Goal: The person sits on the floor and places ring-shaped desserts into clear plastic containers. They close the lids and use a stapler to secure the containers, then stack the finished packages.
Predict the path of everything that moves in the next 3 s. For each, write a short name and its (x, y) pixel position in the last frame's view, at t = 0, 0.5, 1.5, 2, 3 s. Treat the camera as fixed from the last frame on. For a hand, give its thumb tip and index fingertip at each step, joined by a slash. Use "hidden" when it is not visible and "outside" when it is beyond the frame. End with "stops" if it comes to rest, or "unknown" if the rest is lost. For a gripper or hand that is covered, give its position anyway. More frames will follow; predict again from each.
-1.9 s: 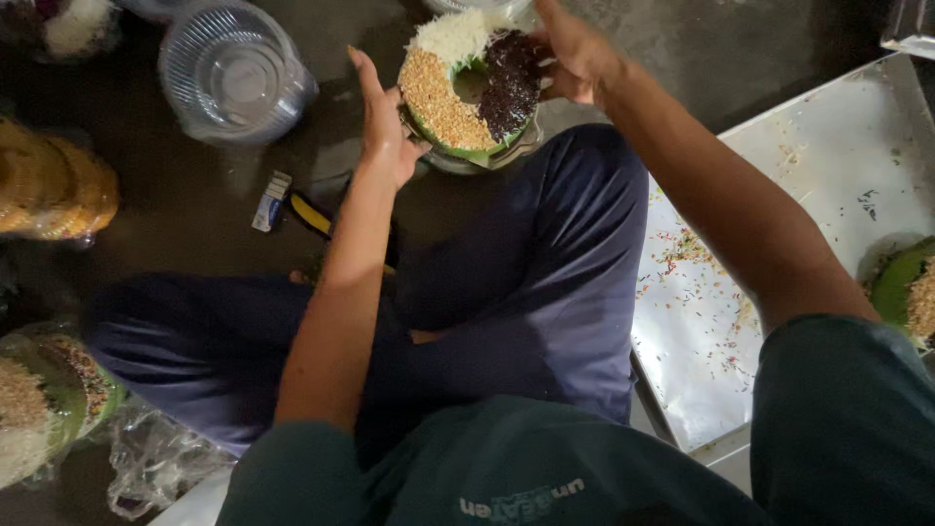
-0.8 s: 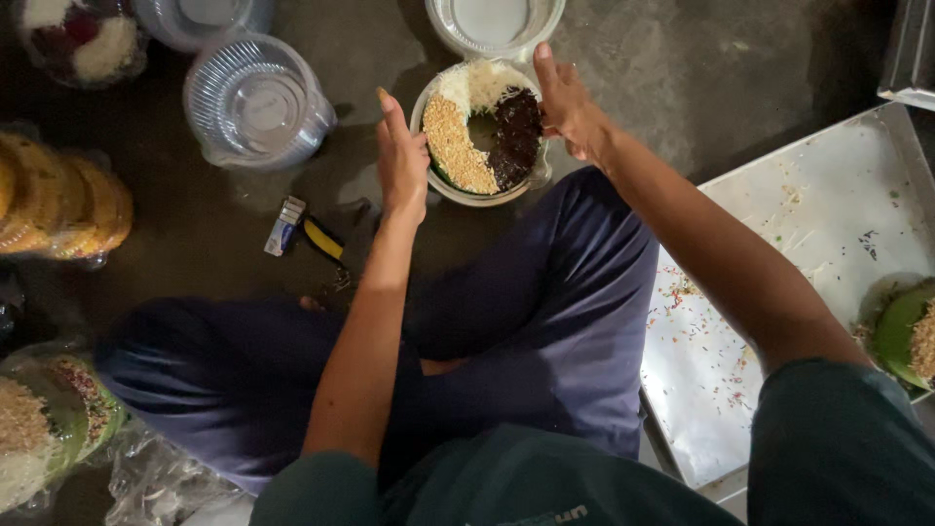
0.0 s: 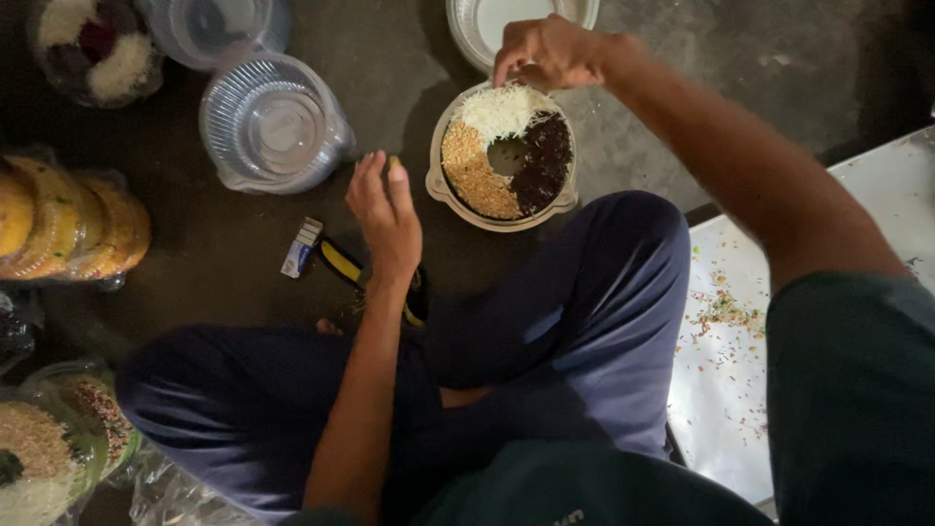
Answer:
left hand: (397, 174)/(381, 156) (382, 184)/(371, 167) (372, 192)/(360, 174) (369, 186)/(357, 170) (382, 193)/(386, 179)
right hand: (507, 90)/(493, 91) (514, 80)/(515, 75) (517, 59)/(524, 57) (526, 51)/(525, 59) unknown

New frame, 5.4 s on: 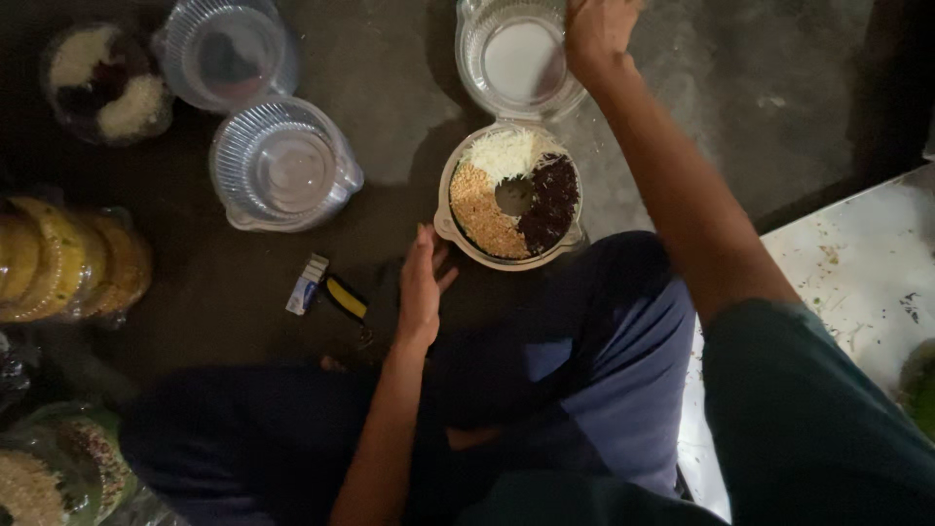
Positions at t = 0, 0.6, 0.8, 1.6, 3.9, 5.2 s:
left hand: (421, 235)/(430, 225) (412, 236)/(421, 227) (409, 235)/(419, 225) (393, 237)/(407, 224) (427, 234)/(433, 218) (475, 84)/(510, 86)

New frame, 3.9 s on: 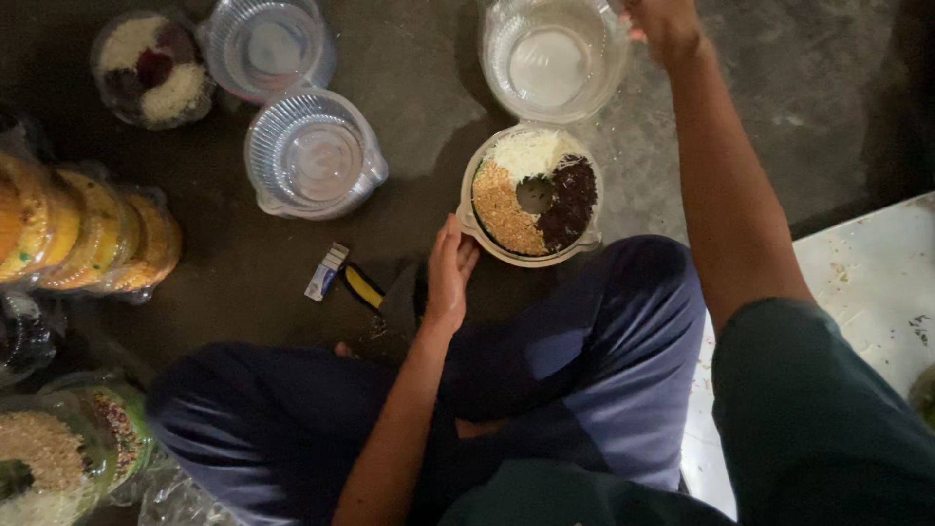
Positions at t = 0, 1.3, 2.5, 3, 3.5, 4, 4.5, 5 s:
green ring cake with three toppings: (535, 193) (535, 193) (550, 184) (554, 120) (553, 112) stops
clear hinged plastic cake container: (536, 167) (547, 166) (549, 160) (553, 102) (555, 91) (546, 106) stops
left hand: (449, 229)/(455, 216) (505, 88)/(538, 91) (479, 202)/(476, 215) (475, 131)/(482, 146) (475, 113)/(476, 120) (447, 100)/(474, 115) (480, 111)/(482, 114) (480, 114)/(480, 121)

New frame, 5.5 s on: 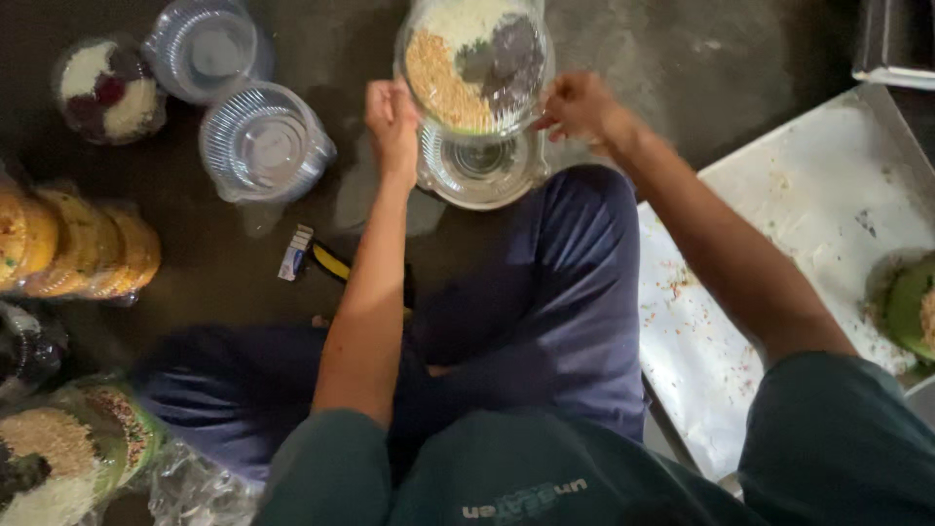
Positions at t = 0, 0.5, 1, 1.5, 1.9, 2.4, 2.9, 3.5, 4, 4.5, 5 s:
green ring cake with three toppings: (475, 61) (593, 125) (658, 177) (622, 165) (543, 146) (464, 140) (466, 146) (458, 134) (492, 196) (528, 206) (530, 202)
clear hinged plastic cake container: (475, 64) (591, 130) (660, 180) (624, 168) (543, 150) (464, 144) (466, 149) (458, 137) (492, 196) (528, 206) (530, 202)
teal stapler: hidden (667, 519) (667, 519) (669, 512) (664, 329) (551, 227) (545, 254) (539, 287) (673, 267) (681, 271) (670, 265)
left hand: (403, 77)/(406, 86) (547, 109)/(555, 88) (597, 143)/(617, 133) (577, 151)/(585, 127) (511, 165)/(495, 124) (459, 167)/(403, 136) (466, 178)/(401, 152) (433, 175)/(424, 148) (407, 190)/(439, 169) (452, 192)/(482, 180) (459, 187)/(485, 177)
right hand: (546, 97)/(543, 102) (682, 139)/(679, 152) (723, 392)/(741, 364) (647, 486)/(664, 458) (637, 279)/(643, 255) (555, 197)/(582, 183) (549, 184)/(536, 198) (570, 207)/(540, 219) (635, 238)/(657, 218) (640, 246)/(652, 220) (635, 227)/(629, 227)

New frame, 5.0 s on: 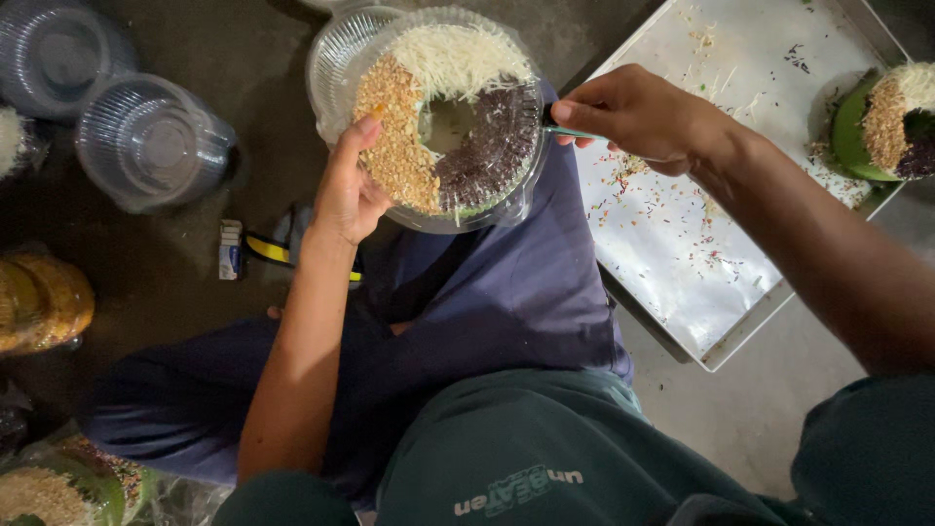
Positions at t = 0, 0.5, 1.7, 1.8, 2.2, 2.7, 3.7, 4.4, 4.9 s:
green ring cake with three toppings: (447, 121) (445, 119) (417, 364) (420, 365) (425, 377) (241, 352) outside outside outside
clear hinged plastic cake container: (447, 121) (445, 119) (415, 362) (417, 363) (423, 375) (237, 355) outside outside outside
teal stapler: (573, 124) (587, 135) (480, 260) (478, 252) (472, 257) (320, 183) (369, 207) (362, 187) (358, 190)
left hand: (363, 122)/(395, 108) (361, 118)/(390, 103) (364, 325)/(432, 277) (366, 322)/(428, 280) (370, 331)/(415, 294) (85, 441)/(119, 358) outside outside (142, 426)/(103, 444)
right hand: (558, 116)/(558, 122) (574, 110)/(566, 136) (483, 288)/(442, 245) (474, 283)/(453, 256) (459, 301)/(463, 287) (315, 189)/(312, 186) (339, 204)/(367, 216) (361, 207)/(354, 168) (325, 225)/(306, 198)

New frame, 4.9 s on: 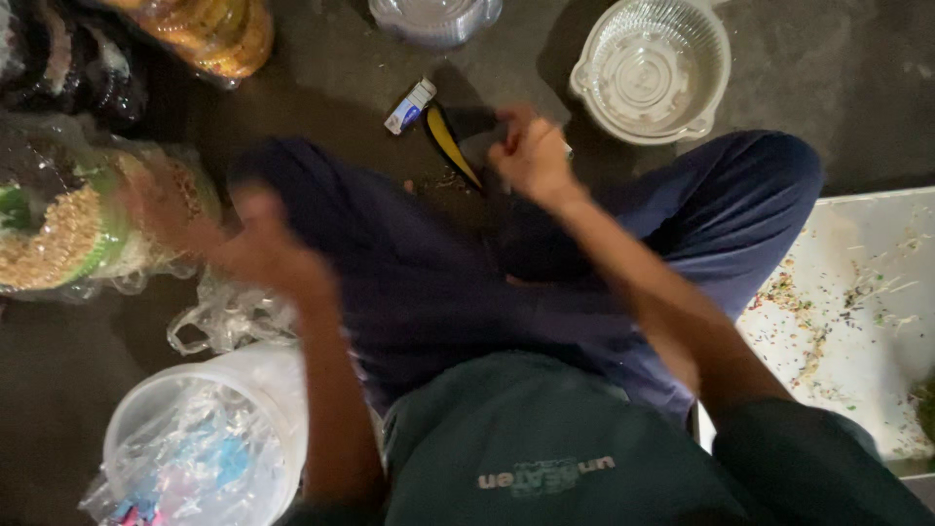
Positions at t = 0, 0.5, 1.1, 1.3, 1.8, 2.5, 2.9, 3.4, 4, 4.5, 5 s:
grey and yellow cloth: (470, 143) (455, 135) (437, 151) (422, 153) stops
paper-lined metal baking tray: (840, 321) (840, 321) (840, 321) (840, 321) (862, 334) (805, 376) stops
green ring cake with three toppings: (926, 409) (926, 409) (926, 409) (926, 409) outside (914, 228) (900, 233) (894, 233) (895, 247) (898, 250) (905, 260)
left hand: (255, 203)/(207, 192) (457, 99)/(450, 80) (463, 130)/(423, 89) (522, 120)/(481, 59) (568, 112)/(550, 56) (806, 206)/(830, 150) (847, 212)/(844, 218) (825, 198)/(828, 202) (828, 205)/(848, 203) (850, 192)/(839, 198) (883, 188)/(887, 210)
right hand: (495, 151)/(497, 118) (499, 101)/(470, 66) (795, 216)/(800, 193) (832, 313)/(837, 309) (784, 204)/(852, 203) (637, 405)/(643, 377) (876, 371)/(859, 359) outside outside/(924, 254) outside outside/(908, 282)

